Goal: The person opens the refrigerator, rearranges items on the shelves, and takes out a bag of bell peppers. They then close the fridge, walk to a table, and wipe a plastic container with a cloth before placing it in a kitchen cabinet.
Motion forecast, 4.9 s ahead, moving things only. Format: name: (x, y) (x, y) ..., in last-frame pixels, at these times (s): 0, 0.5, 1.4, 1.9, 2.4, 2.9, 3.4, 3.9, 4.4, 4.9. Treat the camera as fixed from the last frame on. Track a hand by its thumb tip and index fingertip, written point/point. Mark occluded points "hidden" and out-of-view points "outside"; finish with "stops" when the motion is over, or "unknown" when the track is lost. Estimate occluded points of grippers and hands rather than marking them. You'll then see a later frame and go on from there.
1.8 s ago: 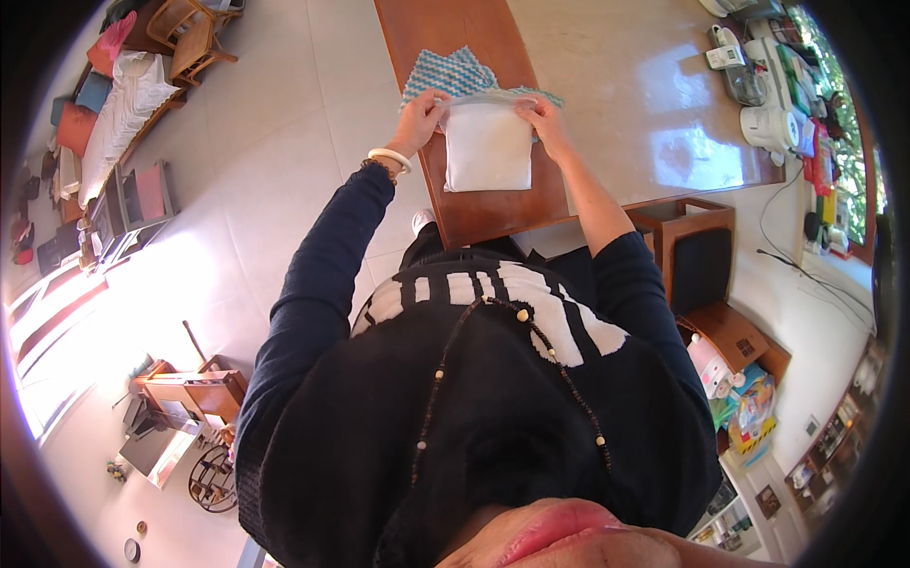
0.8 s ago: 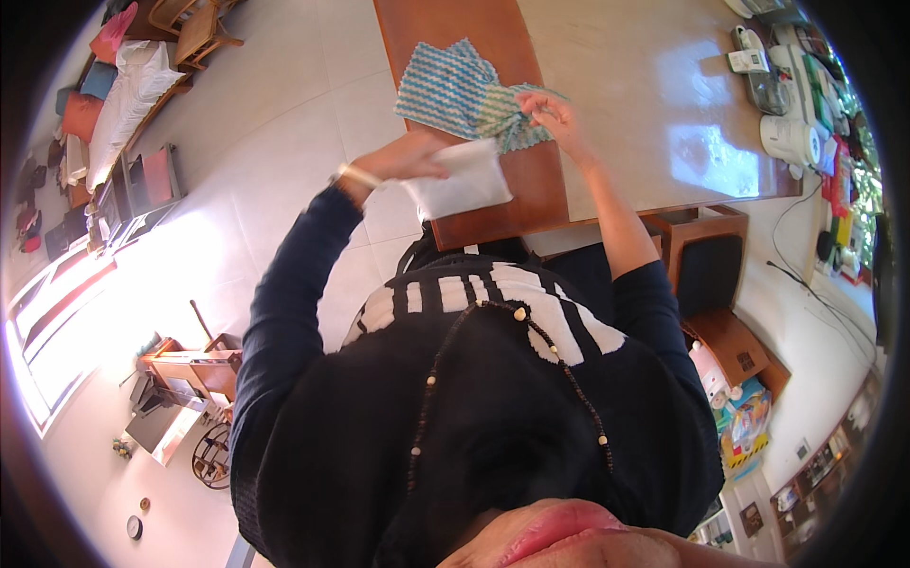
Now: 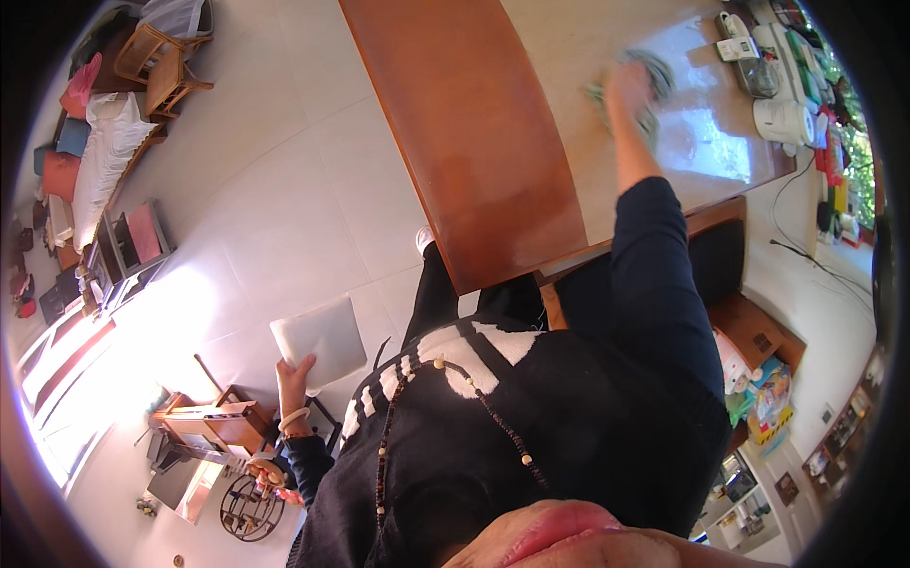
flat white plastic packet: (320, 342) (332, 280) (368, 450) (385, 499) (355, 505) (375, 532) (451, 564) (505, 567) (580, 543) (606, 505)
blue and green striped cloth: (637, 88) (513, 259) (570, 121) (570, 121) (570, 121) (570, 121) (570, 121) hidden hidden hidden
left hand: (312, 358)/(309, 350) (319, 296)/(312, 285) (446, 384)/(453, 382) (404, 507)/(407, 506) (462, 527)/(476, 526) (459, 565)/(461, 565) (494, 566)/(496, 563) (528, 563)/(530, 562) (557, 545)/(556, 543) (595, 495)/(594, 493)
right hand: (615, 75)/(622, 76) (481, 247)/(477, 243) (433, 377)/(446, 374) (368, 493)/(369, 490) (349, 506)/(344, 500) (372, 533)/(368, 528) (447, 565)/(443, 562) outside/(497, 566) (575, 547)/(575, 544) (602, 511)/(602, 508)

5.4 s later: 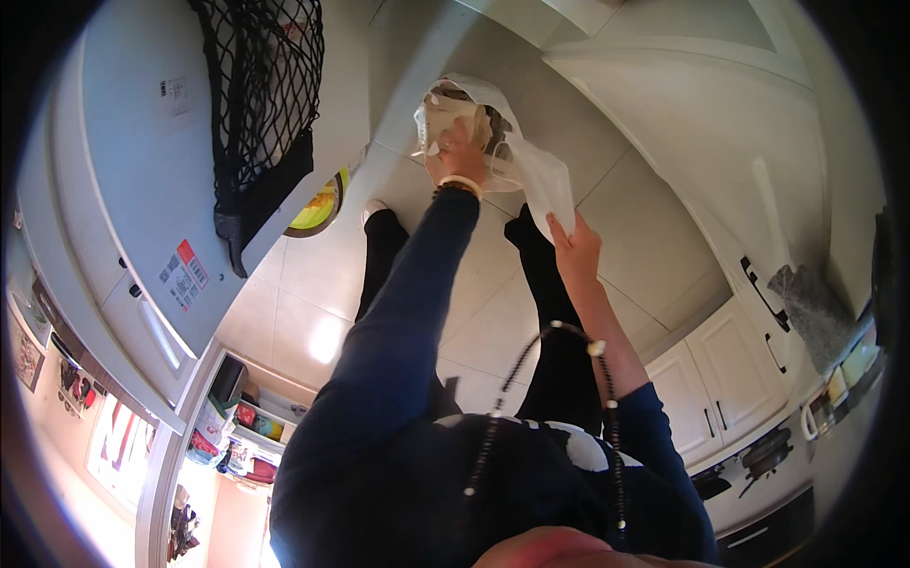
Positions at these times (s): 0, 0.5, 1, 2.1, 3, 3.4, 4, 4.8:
flat white plastic packet: (545, 185) (508, 150) (476, 104) hidden hidden hidden hidden hidden
white plastic shopping bag with contents: (466, 125) (455, 132) (455, 132) (477, 90) (516, 19) (529, 4) (437, 9) hidden
white cabinet door with black net pocket: (206, 156) (206, 156) (206, 156) (206, 156) (206, 156) (206, 156) (234, 79) outside
left hand: (473, 150)/(468, 141) (394, 165)/(397, 155) (438, 192)/(446, 178) (461, 103)/(464, 76) (503, 32)/outside outside (214, 251)/(249, 225) (673, 63)/(655, 3)
right hand: (552, 215)/(559, 206) (513, 167)/(527, 169) (467, 132)/(472, 135) (493, 114)/(491, 107) (563, 174)/(579, 142) (602, 299)/(613, 275) (656, 326)/(664, 303) (683, 341)/(686, 327)

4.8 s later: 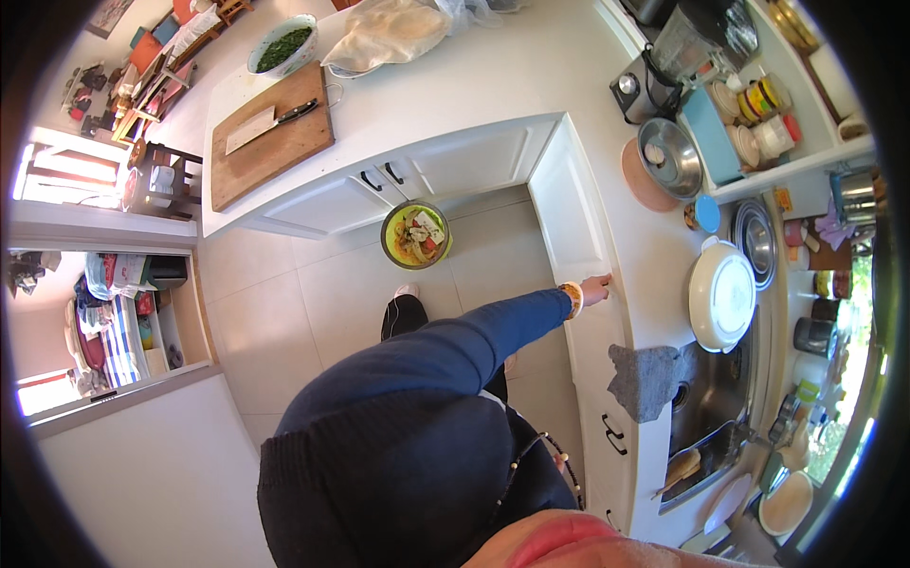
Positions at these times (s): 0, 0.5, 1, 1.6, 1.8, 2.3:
gray dishcloth: (643, 379) (643, 379) (643, 379) (643, 379) (649, 376) (644, 342)
left hand: (603, 294)/(613, 277) (366, 283)/(368, 279) (290, 270)/(291, 268) (298, 244)/(301, 239) (313, 230)/(316, 227) (294, 275)/(295, 271)
right hand: (549, 458)/(553, 456) (557, 388)/(565, 379) (511, 325)/(517, 317) (601, 384)/(602, 383) (646, 405)/(645, 406) (658, 352)/(659, 342)

